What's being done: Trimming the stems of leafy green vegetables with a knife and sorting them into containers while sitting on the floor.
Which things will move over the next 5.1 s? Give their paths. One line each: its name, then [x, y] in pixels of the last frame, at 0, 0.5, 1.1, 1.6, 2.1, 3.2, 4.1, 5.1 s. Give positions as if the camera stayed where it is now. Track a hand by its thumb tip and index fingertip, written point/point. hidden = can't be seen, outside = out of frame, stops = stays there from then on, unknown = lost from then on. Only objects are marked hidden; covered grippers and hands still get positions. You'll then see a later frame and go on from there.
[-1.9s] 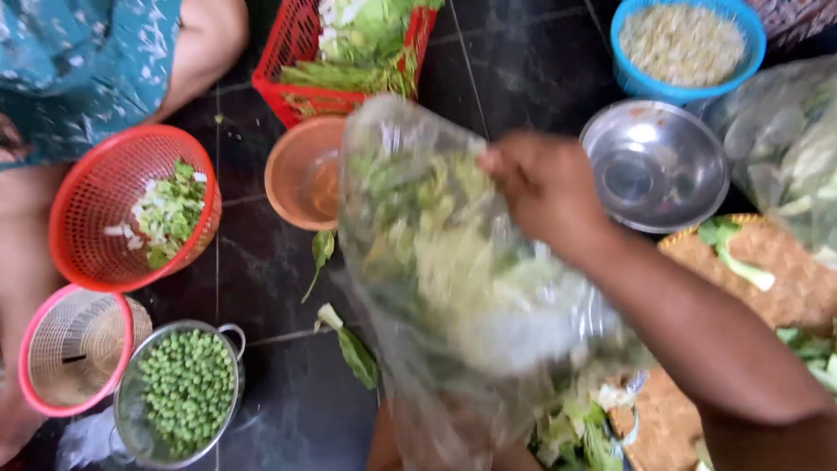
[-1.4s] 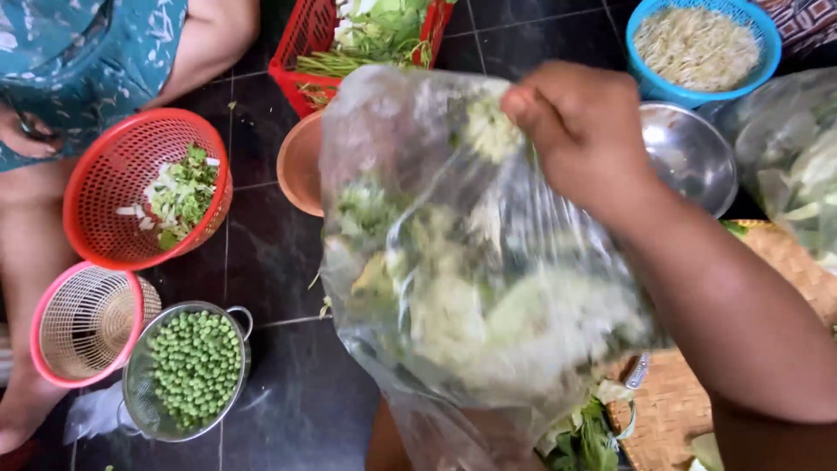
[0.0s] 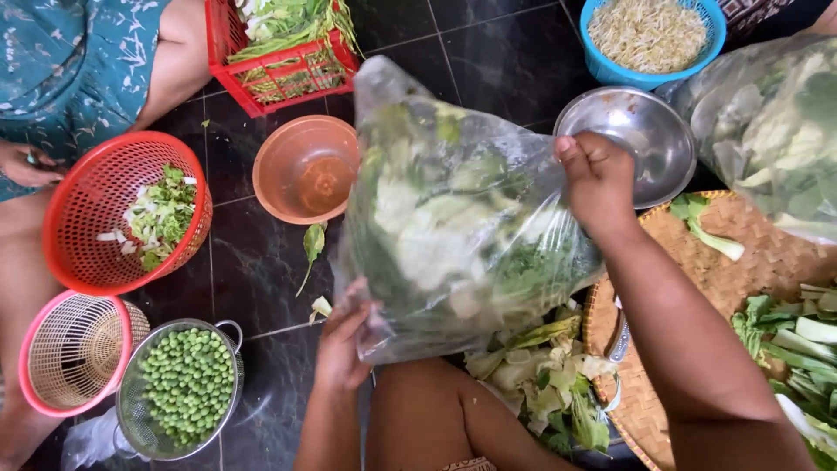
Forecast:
clear plastic bag of leafy greens: [464, 229] [461, 240] [473, 178] [485, 166] [481, 154] [512, 201] stops
kitchen knife: [621, 330] [621, 330] [621, 330] [621, 330] [621, 330] [621, 330] [697, 298] [598, 266]
large cabbage leaf with wide white stem: hidden hidden hidden hidden hidden hidden [488, 260] [484, 284]
bunch of loose green leaves: hidden hidden [428, 300] [446, 280] [427, 255] [445, 277] [413, 297] [413, 297]
left hand: [360, 308]/[358, 281] [357, 324]/[369, 286] [395, 201]/[413, 183] [479, 215]/[449, 176] [519, 215]/[481, 179] [522, 241]/[490, 230] [481, 293]/[450, 279] [441, 327]/[436, 314]
right hand: [563, 142]/[559, 164] [509, 125]/[517, 129] [515, 172]/[523, 160] [526, 217]/[548, 170] [544, 165]/[546, 158] [583, 396]/[588, 377] [633, 307]/[637, 308] [544, 282]/[561, 287]

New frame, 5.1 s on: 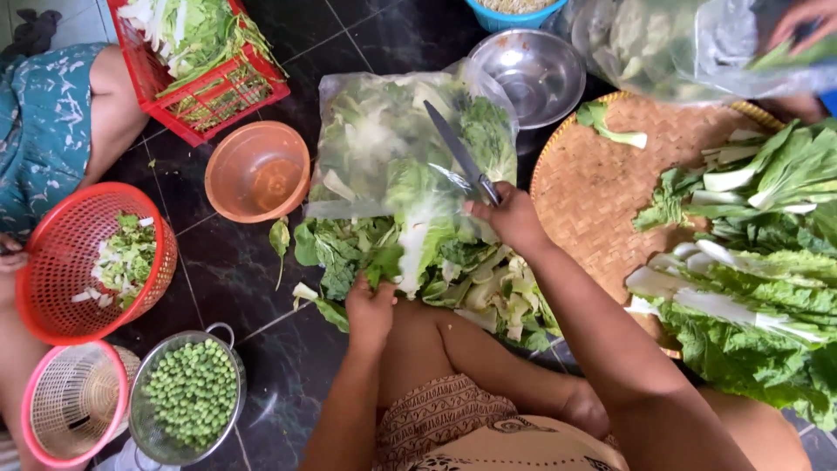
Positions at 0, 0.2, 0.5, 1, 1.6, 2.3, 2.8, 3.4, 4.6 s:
kitchen knife: [463, 157] [467, 212] [466, 229] [505, 277] [615, 302] [558, 284] [519, 319] [489, 314] [542, 245]
large cabbage leaf with wide white stem: [418, 229] [411, 242] [446, 271] [535, 334] [497, 363] [457, 347] [458, 368] [465, 380] [486, 315]
left hand: [391, 277]/[386, 269] [390, 304]/[389, 297] [384, 305]/[396, 302] [525, 348]/[516, 310] [507, 347]/[517, 320] [488, 305]/[471, 300] [495, 319]/[489, 317] [509, 331]/[497, 335] [496, 240]/[461, 244]
right hand: [465, 210]/[482, 211] [450, 260]/[466, 261] [456, 290]/[471, 279] [570, 341]/[572, 331] [626, 299]/[594, 312] [562, 333]/[555, 328] [552, 347]/[534, 308] [525, 338]/[510, 299] [546, 289]/[538, 244]

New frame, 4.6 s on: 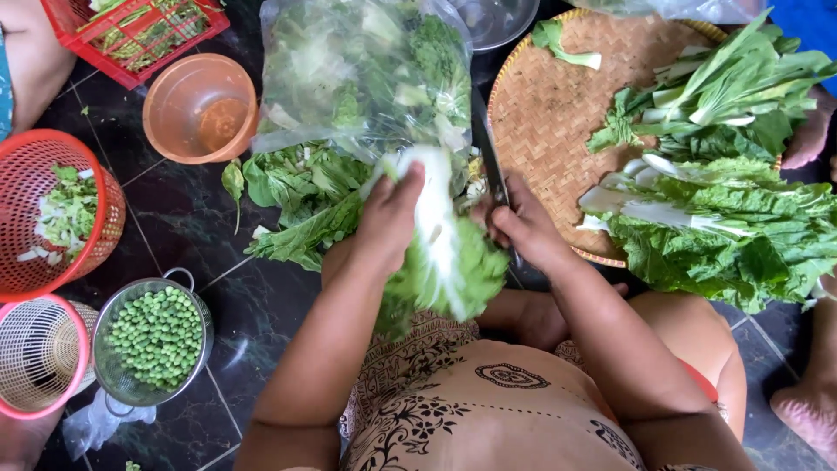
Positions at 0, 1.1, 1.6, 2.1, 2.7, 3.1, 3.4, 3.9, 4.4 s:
kitchen knife: [494, 177] hidden hidden [577, 134] [454, 208] [434, 247] [444, 255] [484, 217] [440, 272]
large cabbage leaf with wide white stem: [438, 242] outside [665, 215] stops
long narrow green leaf with white stem: [314, 225] [314, 225] [314, 225] [301, 245] [327, 256] [370, 326] [387, 332] [394, 314] [403, 323]
left hand: [433, 157]/[408, 174] [545, 284]/[551, 219] [469, 275]/[470, 232] [362, 201]/[363, 198] [359, 204]/[355, 206] [419, 254]/[421, 260] [445, 268]/[449, 270] [428, 223]/[453, 225] [447, 247]/[469, 269]
right hand: [488, 205]/[483, 168] outside [660, 172]/[651, 165] [595, 161]/[596, 149] [483, 229]/[467, 227] [462, 261]/[450, 242] [467, 269]/[466, 253] [506, 215]/[482, 231] [464, 280]/[481, 285]

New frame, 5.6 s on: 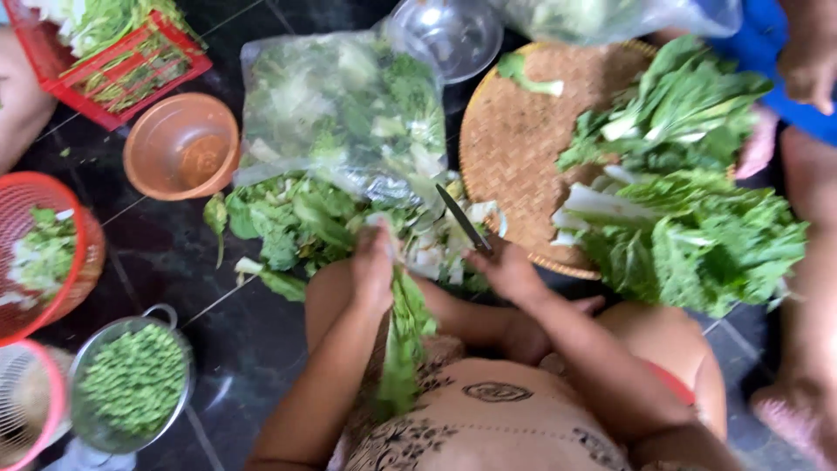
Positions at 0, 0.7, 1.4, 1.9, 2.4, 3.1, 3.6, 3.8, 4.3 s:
kitchen knife: [467, 225] [578, 182] [518, 203] [458, 223] [440, 254] [449, 265] [458, 256] [445, 268] [437, 277]
long narrow green leaf with white stem: [400, 321] [608, 253] [563, 263] [570, 253] stops
slender bok choy stalk: hidden hidden hidden [361, 221] [405, 303] [401, 304] [409, 304] [414, 302] [415, 312]
left hand: [384, 221]/[388, 228] [440, 223]/[415, 213] [314, 217]/[287, 218] [391, 241]/[373, 225] [417, 297]/[405, 269] [400, 281]/[398, 261] [411, 281]/[418, 269] [423, 278]/[427, 274] [430, 281]/[433, 270]
right hand: [467, 257]/[477, 255] [591, 220]/[596, 202] [552, 236]/[571, 227] [463, 244]/[456, 240] [453, 261]/[459, 270] [474, 276]/[485, 289] [481, 268]/[472, 267] [471, 279]/[458, 263] [466, 287]/[455, 257]

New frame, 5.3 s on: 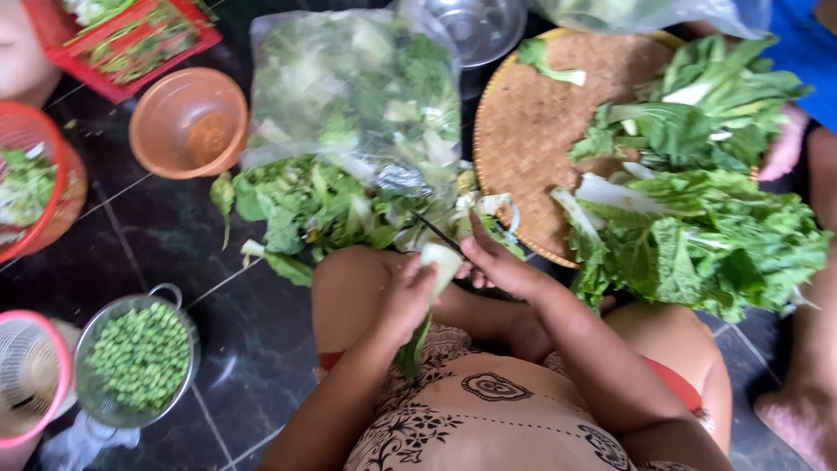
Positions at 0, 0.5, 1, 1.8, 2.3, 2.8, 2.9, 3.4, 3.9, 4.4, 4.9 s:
kitchen knife: [447, 239] [507, 163] [613, 75] [408, 242] [422, 266] [423, 255] [437, 242] [458, 206] [655, 67] [533, 199] [482, 219]
slender bok choy stalk: [429, 294] [504, 212] hidden hidden hidden hidden hidden hidden hidden hidden hidden
small bok choy stalk: hidden hidden hidden [375, 261] [415, 290] [442, 310] [451, 310] [460, 273] [673, 109] hidden hidden
left hand: [438, 268]/[436, 259] [464, 228]/[450, 204] [327, 215]/[327, 215] [375, 244]/[384, 247] [423, 268]/[430, 274] [452, 296]/[460, 297] [454, 295]/[464, 296] [446, 263]/[436, 250] [337, 228]/[335, 217] [353, 219]/[356, 216] [367, 221]/[371, 218]
right hand: [467, 236]/[472, 219] [540, 233]/[533, 177] [641, 108]/[646, 109] [445, 252]/[424, 238] [456, 275]/[442, 247] [452, 265]/[440, 261] [460, 252]/[449, 248] [457, 254]/[466, 213] [689, 101]/[685, 94] [545, 229]/[547, 212] [485, 253]/[478, 230]

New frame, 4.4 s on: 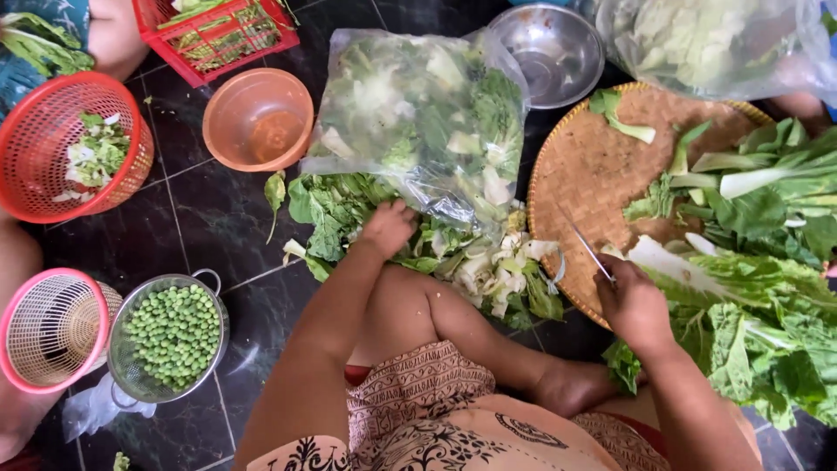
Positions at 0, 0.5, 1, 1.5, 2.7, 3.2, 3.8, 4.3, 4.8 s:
kitchen knife: [588, 249] [537, 264] [477, 292] [470, 296] [691, 145] [564, 255] [540, 258] [537, 275] [536, 314]
small bok choy stalk: hidden [415, 245] [458, 323] [468, 348] [770, 145] hidden hidden hidden hidden
short pale cabbage leaf: hidden hidden hidden hidden hidden hidden [375, 240] [483, 304] [483, 302]
left hand: [394, 229]/[397, 226] [418, 242]/[421, 238] [472, 305]/[474, 296] [486, 323]/[489, 322] [376, 248]/[379, 238] [397, 237]/[381, 216] [399, 235]/[378, 236] [497, 324]/[468, 269] [491, 296]/[491, 299]
right hand: [596, 282]/[601, 265] [535, 300]/[531, 274] [512, 320]/[499, 285] [503, 319]/[488, 289] [725, 167]/[741, 169] [573, 289]/[577, 268] [528, 305]/[527, 287] [511, 314]/[520, 289] [562, 326]/[532, 307]

